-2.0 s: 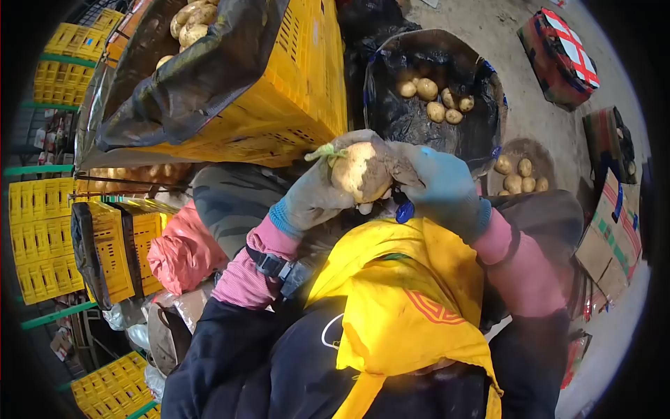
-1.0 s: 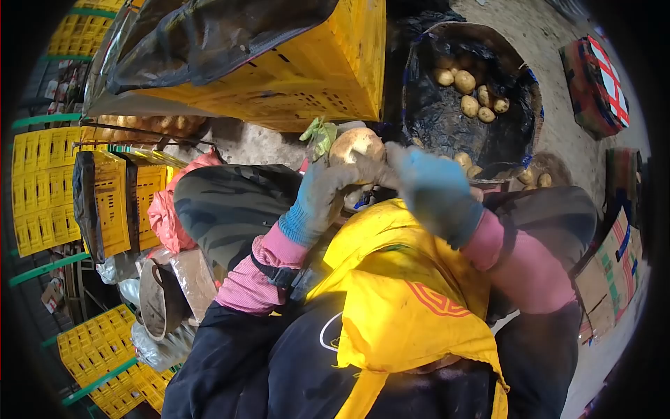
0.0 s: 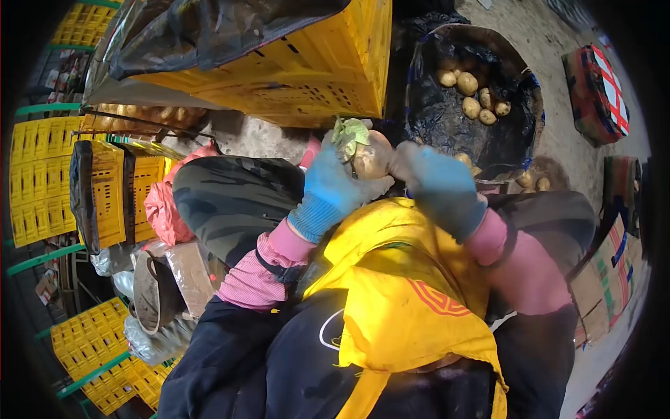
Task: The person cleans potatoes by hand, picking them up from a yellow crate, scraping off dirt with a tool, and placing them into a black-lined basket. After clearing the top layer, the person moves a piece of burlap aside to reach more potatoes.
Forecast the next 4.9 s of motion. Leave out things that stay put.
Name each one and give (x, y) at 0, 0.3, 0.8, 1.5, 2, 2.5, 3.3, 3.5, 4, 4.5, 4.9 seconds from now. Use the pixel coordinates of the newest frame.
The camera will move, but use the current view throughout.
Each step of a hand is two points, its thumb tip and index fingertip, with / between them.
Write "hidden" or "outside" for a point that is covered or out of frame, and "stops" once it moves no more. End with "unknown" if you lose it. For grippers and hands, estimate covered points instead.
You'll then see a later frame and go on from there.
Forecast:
muddy knife with wooden handle: (398, 164) (399, 170) (430, 189) (418, 143) (487, 134) (597, 179) (594, 177) (575, 144) (506, 131) (443, 187) (458, 159)
round muddy potato: (370, 155) (367, 156) (387, 152) (377, 161) (334, 148) hidden hidden hidden hidden hidden hidden
green leaf scrap: (349, 135) (353, 137) hidden hidden hidden (431, 168) (431, 168) (431, 168) hidden hidden hidden
large oblong potato: hidden hidden hidden hidden hidden (506, 150) (487, 133) (507, 113) (425, 149) (423, 142) (428, 144)
left hand: (390, 181)/(367, 130) (377, 182)/(344, 131) (381, 178)/(353, 112) (394, 196)/(373, 124) (357, 179)/(318, 85) (523, 118)/(535, 99) (482, 144)/(486, 117) (516, 132)/(508, 99) (393, 124)/(456, 150) (398, 110)/(449, 146) (405, 107)/(446, 139)
right hand: (408, 168)/(409, 157) (409, 170)/(402, 149) (409, 159)/(386, 126) (418, 165)/(411, 120) (456, 142)/(446, 112) (617, 145)/(615, 119) (603, 145)/(597, 129) (561, 135)/(553, 119) (480, 152)/(472, 115) (459, 191)/(455, 152) (471, 171)/(472, 149)

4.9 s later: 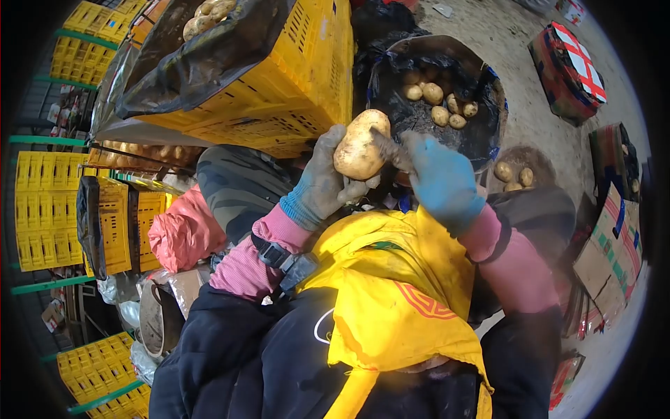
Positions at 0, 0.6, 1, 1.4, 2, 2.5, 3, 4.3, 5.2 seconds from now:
muddy knife with wooden handle: (398, 154) (408, 143) (438, 173) (452, 170) (551, 173) (547, 133) (439, 120) (418, 111) (483, 156)
large oblong potato: (362, 145) (370, 146) (389, 139) (363, 92) hidden hidden hidden hidden hidden
yellow potato: hidden hidden hidden hidden (435, 151) (459, 115) (396, 118) (385, 114) (389, 58)
left hand: (332, 117)/(380, 138) (341, 119)/(387, 144) (390, 169)/(376, 96) (398, 142)/(343, 58) (443, 138)/(451, 135) (474, 118)/(473, 103) (403, 103)/(409, 102) (364, 81)/(401, 92) (418, 76)/(386, 32)
right hand: (413, 162)/(409, 142) (420, 154)/(417, 137) (424, 130)/(398, 117) (461, 104)/(421, 90) (589, 129)/(582, 117) (555, 100)/(543, 92) (449, 135)/(445, 115) (425, 117)/(422, 104) (477, 106)/(450, 82)

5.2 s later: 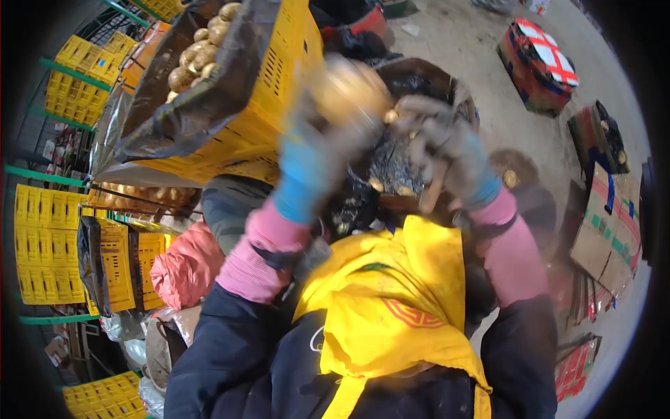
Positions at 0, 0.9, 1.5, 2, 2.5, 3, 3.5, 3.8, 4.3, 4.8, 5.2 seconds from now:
muddy knife with wooden handle: (442, 168) (494, 104) (478, 97) (421, 113) (418, 144) (383, 141) (374, 152) (384, 141) (391, 160) (388, 152) (365, 168)
dirt-patched oval potato: hidden hidden hidden (399, 165) (353, 143) (350, 151) (346, 157) (344, 153) (355, 153) (353, 161) (350, 159)
left hand: (368, 111)/(339, 75) (419, 172)/(424, 170) (407, 164)/(414, 157) (381, 154)/(409, 159) (364, 169)/(344, 118) (349, 177)/(344, 127) (348, 175)/(343, 133) (344, 172)/(342, 128) (364, 182)/(352, 125) (359, 186)/(345, 131) (347, 177)/(346, 131)
right hand: (428, 124)/(405, 106) (481, 98)/(468, 95) (460, 102)/(462, 100) (410, 152)/(412, 134) (418, 148)/(403, 138) (383, 152)/(380, 144) (373, 162)/(380, 130) (380, 147)/(374, 138) (370, 163)/(371, 125) (386, 169)/(383, 139) (369, 185)/(362, 164)

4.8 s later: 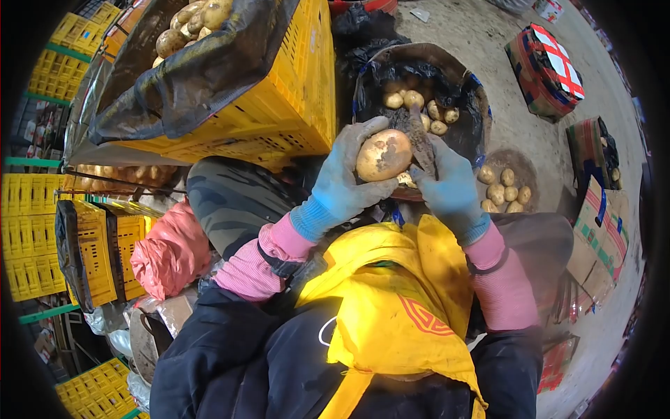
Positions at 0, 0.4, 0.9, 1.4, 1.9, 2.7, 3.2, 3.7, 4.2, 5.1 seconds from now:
muddy knife with wooden handle: (422, 150) (404, 169) (503, 210) (508, 177) (447, 153) (429, 135) (439, 132) (441, 132) (412, 153) (439, 143)
dirt-patched oval potato: (384, 156) (383, 154) (522, 179) hidden hidden hidden hidden hidden hidden hidden
dirt-speckled potato: (406, 179) (406, 179) (406, 179) (433, 166) (428, 141) (399, 135) (390, 131) (394, 133) (378, 151) (386, 162)
left hand: (388, 184)/(379, 120) (374, 172)/(384, 121) (437, 135)/(440, 131) (422, 173)/(430, 164) (422, 162)/(425, 120) (407, 164)/(399, 111) (388, 161)/(388, 109) (403, 164)/(385, 108) (376, 171)/(372, 120) (382, 197)/(381, 126)
right hand: (417, 168)/(417, 134) (405, 188)/(403, 164) (522, 178)/(505, 175) (522, 143)/(510, 144) (461, 164)/(463, 146) (436, 153)/(434, 122) (422, 143)/(415, 129) (419, 147)/(427, 111) (426, 161)/(423, 151) (436, 152)/(440, 128)

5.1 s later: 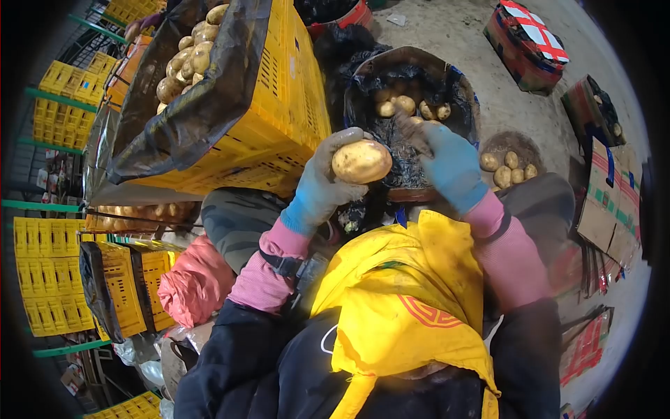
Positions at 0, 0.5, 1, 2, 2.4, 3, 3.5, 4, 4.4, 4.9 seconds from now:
muddy knife with wooden handle: (417, 136) (411, 195) (446, 144) (488, 171) (528, 122) (508, 105) (466, 150) (442, 172) (437, 169) (419, 180)
dirt-speckled potato: (361, 161) (377, 163) (389, 161) hidden hidden hidden hidden hidden hidden hidden
large smooth pale potato: (405, 105) (405, 105) (405, 105) (405, 105) (405, 105) (411, 101) (421, 96) (385, 140) (392, 138) (349, 156)
left hand: (369, 195)/(356, 132) (397, 160)/(381, 131) (393, 165)/(375, 131) (126, 49)/(119, 34) (409, 157)/(415, 147) (421, 106)/(406, 94) (430, 129)/(394, 54) (406, 176)/(363, 97) (405, 187)/(357, 96) (374, 216)/(329, 112)
right hand: (416, 145)/(415, 122) (408, 163)/(388, 142) (415, 139)/(404, 124) (484, 111)/(474, 106) (542, 81)/(524, 73) (514, 73)/(503, 80) (453, 99)/(435, 88) (429, 130)/(411, 114) (436, 136)/(398, 107) (417, 140)/(399, 112)

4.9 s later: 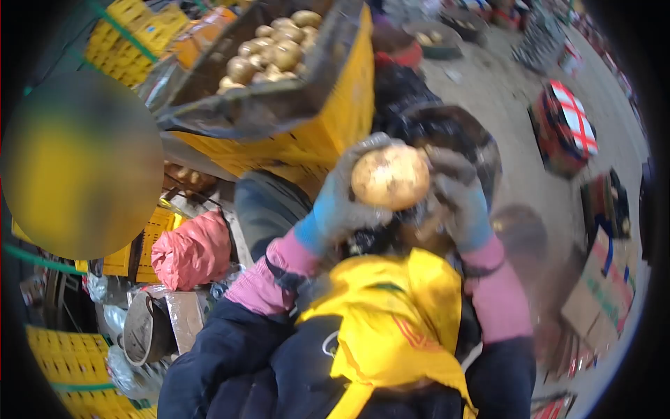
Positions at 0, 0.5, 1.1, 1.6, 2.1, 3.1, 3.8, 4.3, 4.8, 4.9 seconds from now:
muddy knife with wooden handle: (434, 215) (447, 205) (464, 193) (453, 195) (503, 205) (526, 179) (485, 180) (434, 191) (435, 183) (439, 179)
large smooth pale potato: (390, 177) (278, 7) hidden hidden hidden hidden hidden hidden hidden hidden
round dirt-stained potato: (442, 177) (442, 177) (442, 177) (442, 177) (442, 177) (454, 163) (439, 163) (423, 160) (420, 167) (419, 170)
left hand: (397, 226)/(384, 140) outside (266, 22)/(271, 12) (201, 90)/(213, 78) (220, 26)/(233, 12) (462, 174)/(452, 153) (450, 193)/(437, 134) (434, 186)/(420, 136) (417, 182)/(420, 142) (418, 185)/(420, 145)
right hand: (442, 183)/(435, 158) (454, 159)/(447, 147) (465, 152)/(457, 146) (451, 151)/(445, 147) (513, 158)/(506, 149) (538, 155)/(529, 158) (457, 187)/(464, 159) (445, 201)/(443, 183) stops

